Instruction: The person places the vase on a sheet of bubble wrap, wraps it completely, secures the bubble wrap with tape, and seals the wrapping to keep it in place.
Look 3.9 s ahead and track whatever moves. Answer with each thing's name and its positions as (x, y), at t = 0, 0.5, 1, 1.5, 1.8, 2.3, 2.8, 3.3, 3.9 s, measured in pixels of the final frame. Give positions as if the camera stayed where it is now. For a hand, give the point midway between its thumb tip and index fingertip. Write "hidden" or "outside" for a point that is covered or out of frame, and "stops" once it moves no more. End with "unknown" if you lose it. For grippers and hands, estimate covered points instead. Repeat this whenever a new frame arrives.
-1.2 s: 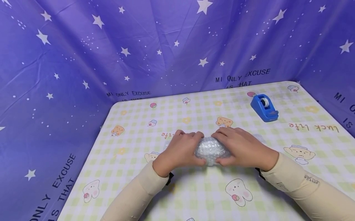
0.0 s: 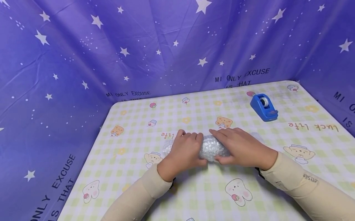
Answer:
vase rolled in bubble wrap: (211, 149) (211, 149) (210, 148) (209, 143) (208, 141) (208, 138) (208, 136) (207, 133) (209, 129)
left hand: (207, 152) (206, 151) (205, 152) (205, 147) (205, 144) (205, 139) (205, 136) (204, 133) (207, 125)
right hand: (218, 145) (218, 148) (218, 146) (219, 144) (218, 141) (219, 137) (218, 134) (219, 130) (218, 124)

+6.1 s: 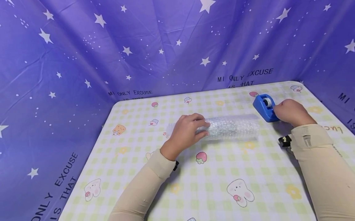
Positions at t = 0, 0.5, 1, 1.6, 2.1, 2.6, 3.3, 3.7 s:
strip of clear tape: hidden hidden (276, 114) (275, 115) (275, 115) (275, 115) (276, 115) (243, 117)

